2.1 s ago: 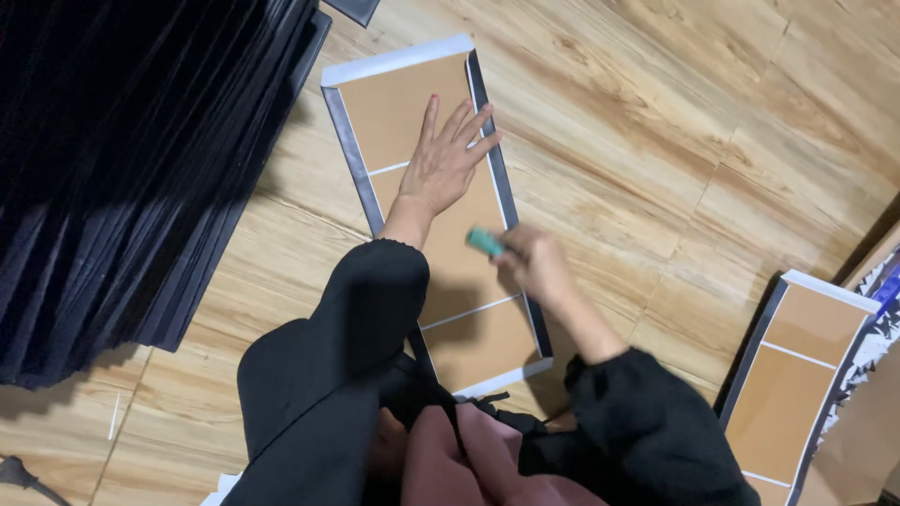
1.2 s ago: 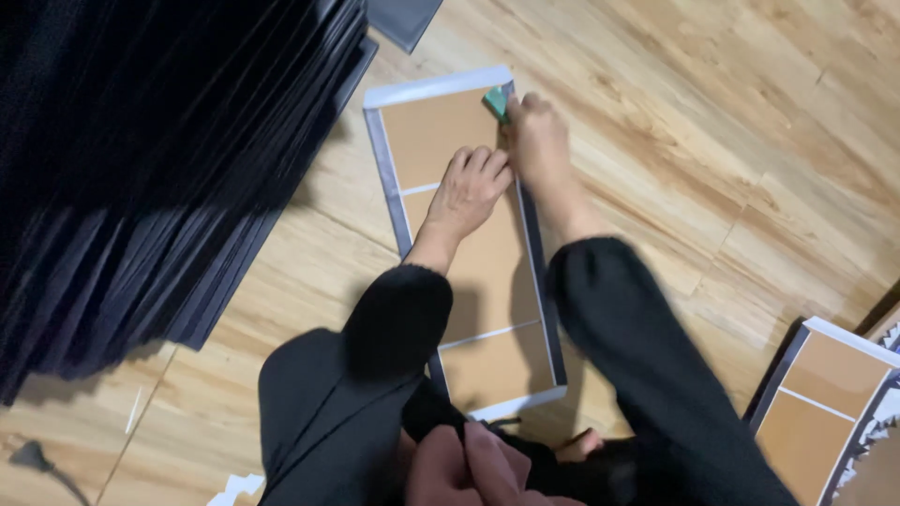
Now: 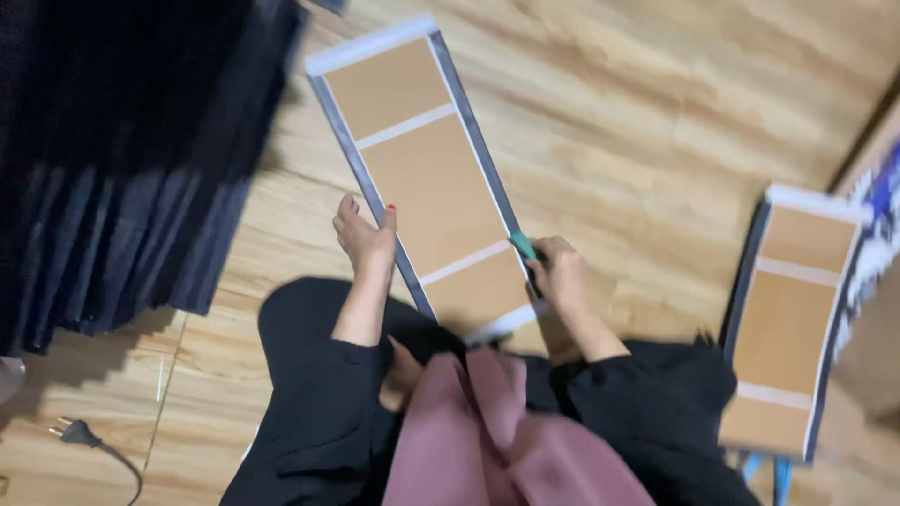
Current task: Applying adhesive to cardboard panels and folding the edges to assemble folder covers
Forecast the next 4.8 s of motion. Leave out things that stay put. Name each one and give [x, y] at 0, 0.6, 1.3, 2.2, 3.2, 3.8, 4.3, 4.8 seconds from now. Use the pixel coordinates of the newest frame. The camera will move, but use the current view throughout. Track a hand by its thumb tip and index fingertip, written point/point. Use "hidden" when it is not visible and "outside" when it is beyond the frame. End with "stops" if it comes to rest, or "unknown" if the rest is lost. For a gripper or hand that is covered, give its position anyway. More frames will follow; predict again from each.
cardboard folder cover with black border: [429, 190] [466, 183] [466, 179] [430, 214] [432, 212] [422, 213] stops
green lighter: [525, 249] [541, 273] [699, 282] [699, 282] [574, 149] [561, 271] [565, 188] [562, 216]
left hand: [392, 212]/[349, 198] [423, 191]/[411, 175] [489, 130]/[506, 111] [532, 223]/[540, 222] [556, 253]/[578, 215] [551, 255]/[569, 213] [551, 256]/[563, 218] [551, 257]/[559, 217]
right hand: [528, 262]/[531, 247] [533, 281]/[543, 267] [674, 238]/[653, 238] [565, 262]/[591, 244] [576, 164]/[582, 147] [567, 284]/[571, 270] [573, 195]/[575, 184] [575, 217]/[577, 208]

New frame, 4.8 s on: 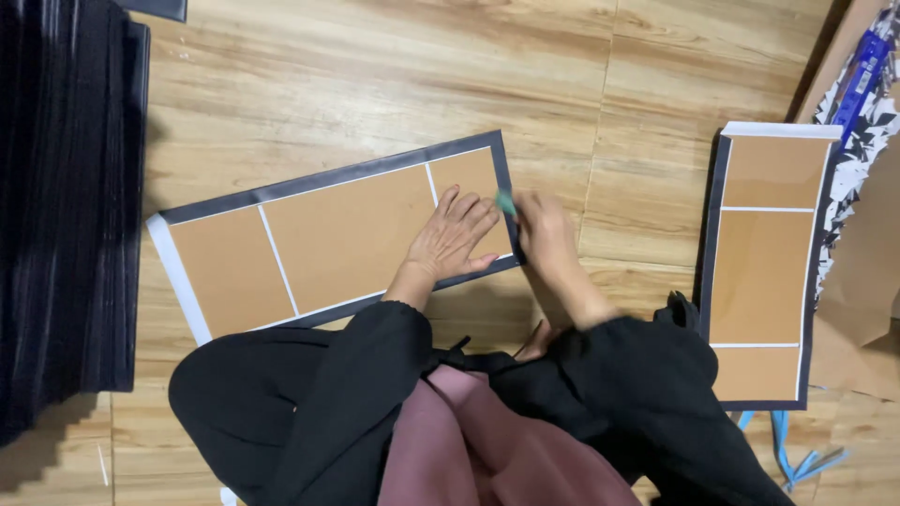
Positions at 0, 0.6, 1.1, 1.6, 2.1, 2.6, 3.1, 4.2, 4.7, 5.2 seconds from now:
cardboard folder cover with black border: [349, 236] [352, 230] [413, 241] [492, 61] [364, 228] [341, 219] [340, 219] [338, 225] [338, 219] [340, 217]
green lighter: [506, 204] [548, 259] [691, 187] [691, 187] [691, 187] [691, 187] [527, 125] [498, 199] [494, 238] [492, 228]
left hand: [497, 256]/[497, 211] [486, 262]/[525, 219] [506, 164]/[504, 156] unknown
right hand: [515, 207]/[515, 196] [562, 274]/[566, 268] [615, 249]/[645, 231] [742, 246]/[668, 185] [502, 236]/[524, 210] [607, 190]/[628, 175] [537, 139]/[545, 114] [503, 211]/[504, 195] [502, 245]/[498, 231] [500, 238]/[501, 227]

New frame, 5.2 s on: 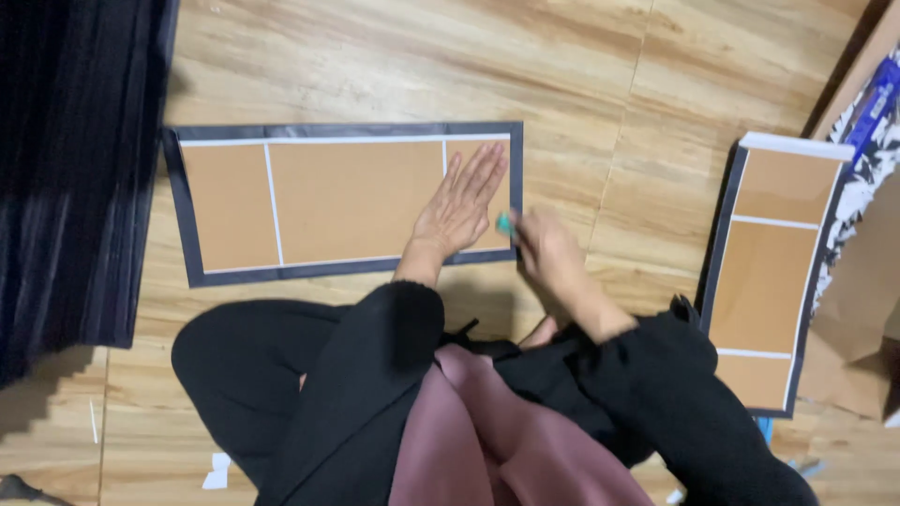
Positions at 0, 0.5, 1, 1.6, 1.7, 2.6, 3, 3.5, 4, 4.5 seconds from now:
cardboard folder cover with black border: [354, 201] [360, 209] [377, 222] [410, 238] [411, 234] [407, 204] [403, 209] [399, 209] [412, 224] [431, 218]
green lighter: [505, 225] [554, 237] [522, 172] [513, 216] [507, 226] [449, 104] [423, 114] [390, 83] [507, 206] [540, 226]
left hand: [484, 210]/[507, 162] [320, 187]/[247, 178] [312, 247]/[255, 226] [475, 238]/[487, 193] [472, 243]/[486, 201] [468, 233]/[472, 187] [469, 232]/[466, 192] [460, 230]/[469, 180] [440, 217]/[421, 194] [375, 219]/[361, 210]
right hand: [513, 235]/[514, 224] [544, 251]/[548, 234] [526, 192]/[529, 170] [517, 228]/[520, 210] [513, 239]/[515, 229] [458, 126]/[459, 110] [426, 126]/[431, 116] [404, 98]/[403, 88] [508, 211]/[510, 194] [509, 235]/[529, 224]

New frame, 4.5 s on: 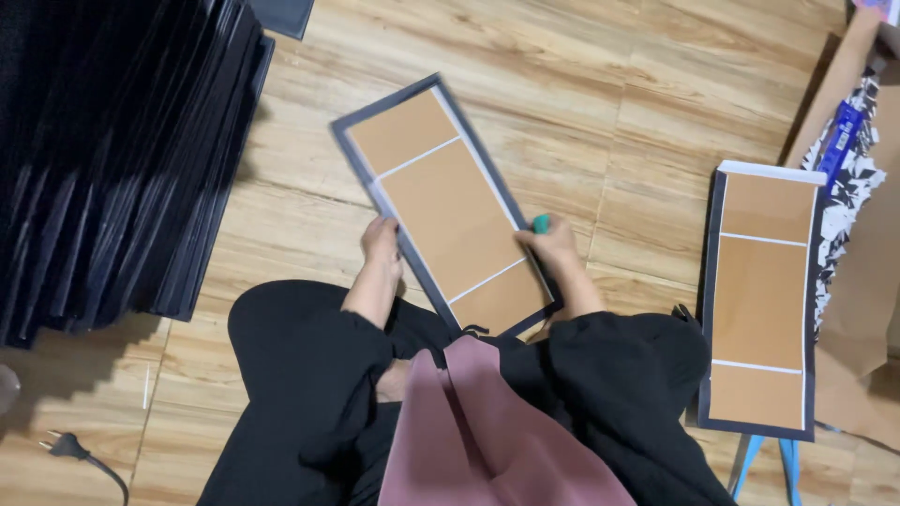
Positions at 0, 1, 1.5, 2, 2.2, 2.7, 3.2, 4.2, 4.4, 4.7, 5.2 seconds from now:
cardboard folder cover with black border: [449, 218] [390, 153] [381, 151] [381, 154] [378, 153] [383, 157] [384, 148] [382, 147] [383, 145] [384, 150] [406, 187]
green lighter: [541, 225] [513, 232] [510, 166] [488, 240] [483, 227] [518, 141] [507, 174] [486, 239] [503, 192] [504, 180] [527, 167]
left hand: [401, 217]/[390, 213] [473, 239]/[468, 187] [465, 239]/[463, 184] [463, 240]/[462, 184] [463, 242]/[461, 186] [464, 241]/[462, 184] [466, 239]/[465, 183] [464, 237]/[463, 181] [465, 237]/[463, 181] [464, 238]/[463, 182] [471, 288]/[479, 228]
right hand: [515, 232]/[532, 226] [517, 235]/[523, 222] [509, 180]/[514, 168] [487, 240]/[492, 234] [483, 238]/[486, 231] [521, 149]/[522, 138] [506, 183]/[513, 174] [491, 234]/[494, 233] [507, 200]/[511, 200] [507, 187]/[514, 181] [526, 171]/[533, 164]

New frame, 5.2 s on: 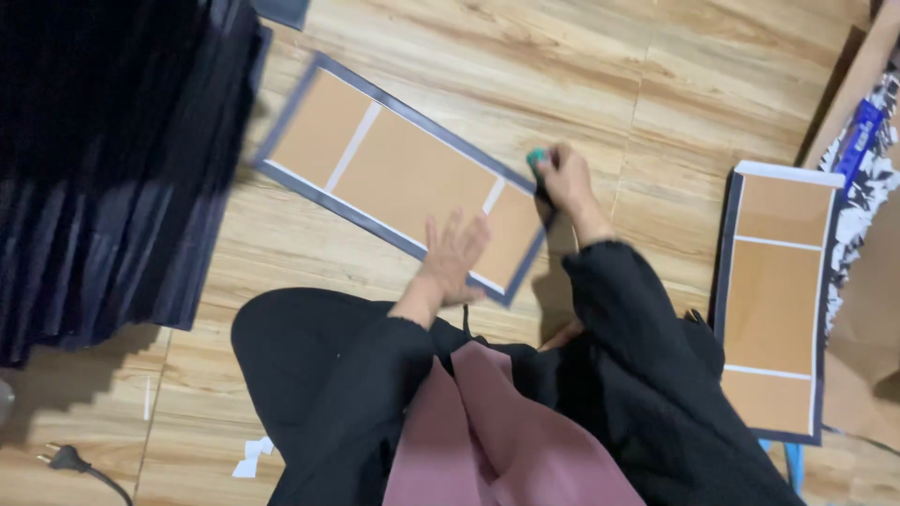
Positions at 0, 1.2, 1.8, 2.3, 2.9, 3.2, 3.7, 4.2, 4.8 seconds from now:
cardboard folder cover with black border: [411, 180] [454, 162] [452, 149] [453, 152] [459, 166] [454, 168] [507, 149] [413, 171] [408, 171]
green lighter: [537, 159] [520, 215] [500, 128] [493, 41] [519, 259] [522, 274] [545, 275] [544, 232] [536, 212]
left hand: [480, 288]/[489, 225] [502, 249]/[505, 236] [500, 217]/[499, 220] [495, 221]/[496, 223] [475, 221]/[460, 196] [418, 215]/[381, 207] [459, 100]/[471, 87] [499, 228]/[477, 171] [495, 231]/[474, 169]
right hand: [537, 163]/[543, 156] [521, 216]/[522, 208] [516, 133]/[508, 130] [506, 51]/[504, 37] [520, 268]/[523, 256] [522, 261]/[526, 253] [547, 261]/[549, 253] [547, 239]/[553, 226] [541, 220]/[544, 212]

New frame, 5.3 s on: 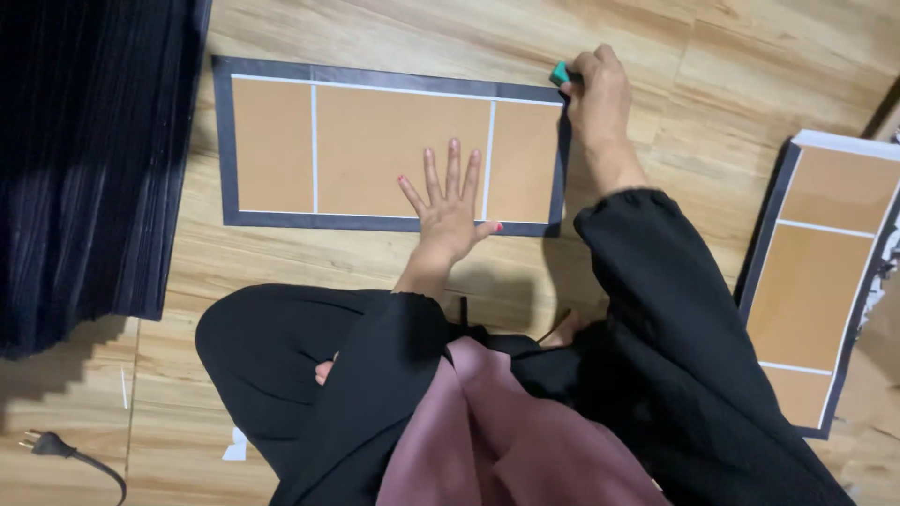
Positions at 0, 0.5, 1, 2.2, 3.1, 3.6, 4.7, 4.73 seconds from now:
cardboard folder cover with black border: [398, 149] [399, 146] [396, 153] [459, 115] [455, 132] [387, 239] [569, 161] [558, 163]
green lighter: [561, 73] [554, 103] [554, 99] [520, 87] [500, 285] [605, 351] [843, 299] [833, 295]
left hand: [502, 228]/[474, 153] [504, 226]/[475, 149] [497, 225]/[471, 154] [479, 269]/[477, 191] [396, 173]/[381, 167] [445, 287]/[437, 283] [243, 201]/[209, 167] [244, 195]/[212, 160]
right hand: [576, 87]/[574, 81] [574, 123]/[564, 110] [555, 109]/[566, 93] [534, 100]/[531, 95] [498, 293]/[506, 279] [640, 339]/[594, 309] [770, 276]/[800, 280] [763, 271]/[791, 275]

